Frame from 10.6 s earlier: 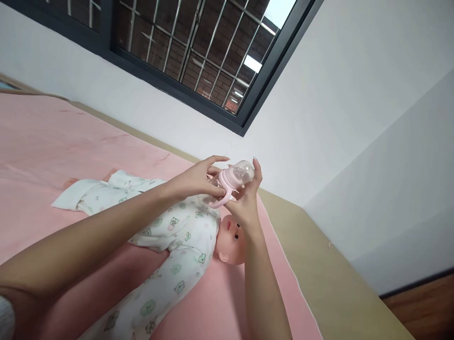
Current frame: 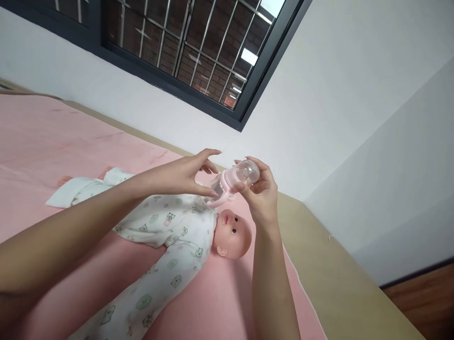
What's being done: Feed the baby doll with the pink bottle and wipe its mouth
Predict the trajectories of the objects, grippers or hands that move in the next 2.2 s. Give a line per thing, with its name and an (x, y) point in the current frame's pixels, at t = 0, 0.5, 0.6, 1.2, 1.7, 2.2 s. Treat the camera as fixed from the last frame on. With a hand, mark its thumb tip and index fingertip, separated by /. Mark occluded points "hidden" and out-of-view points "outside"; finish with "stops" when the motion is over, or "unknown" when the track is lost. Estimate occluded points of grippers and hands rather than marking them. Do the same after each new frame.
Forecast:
pink baby bottle: (226, 183) (209, 177) (208, 178) (207, 177) (210, 177) (210, 165)
clear bottle cap: (248, 172) (230, 174) (228, 174) (225, 177) (229, 176) (270, 168)
left hand: (217, 191)/(222, 153) (204, 188)/(221, 169) (201, 186)/(220, 174) (197, 184)/(218, 173) (200, 183)/(220, 176) (211, 179)/(215, 162)
right hand: (234, 181)/(245, 158) (219, 179)/(230, 159) (221, 179)/(229, 158) (218, 184)/(224, 163) (223, 184)/(228, 161) (267, 170)/(276, 156)

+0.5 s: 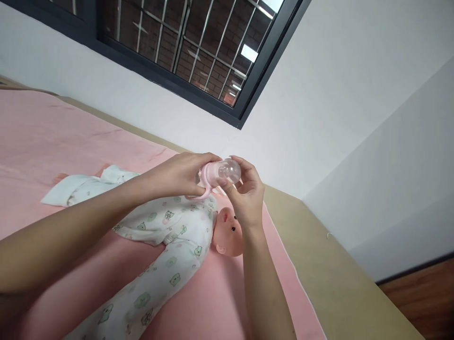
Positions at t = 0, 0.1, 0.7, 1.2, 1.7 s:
pink baby bottle: (209, 176) (207, 176) (206, 176) (209, 175) (209, 163)
clear bottle cap: (230, 172) (228, 172) (225, 175) (229, 175) (270, 166)
left hand: (203, 186)/(220, 167) (200, 184)/(219, 172) (196, 182)/(218, 171) (199, 182)/(219, 175) (210, 177)/(214, 160)
right hand: (219, 177)/(230, 157) (220, 177)/(229, 156) (218, 183)/(223, 161) (222, 182)/(227, 159) (267, 168)/(276, 154)

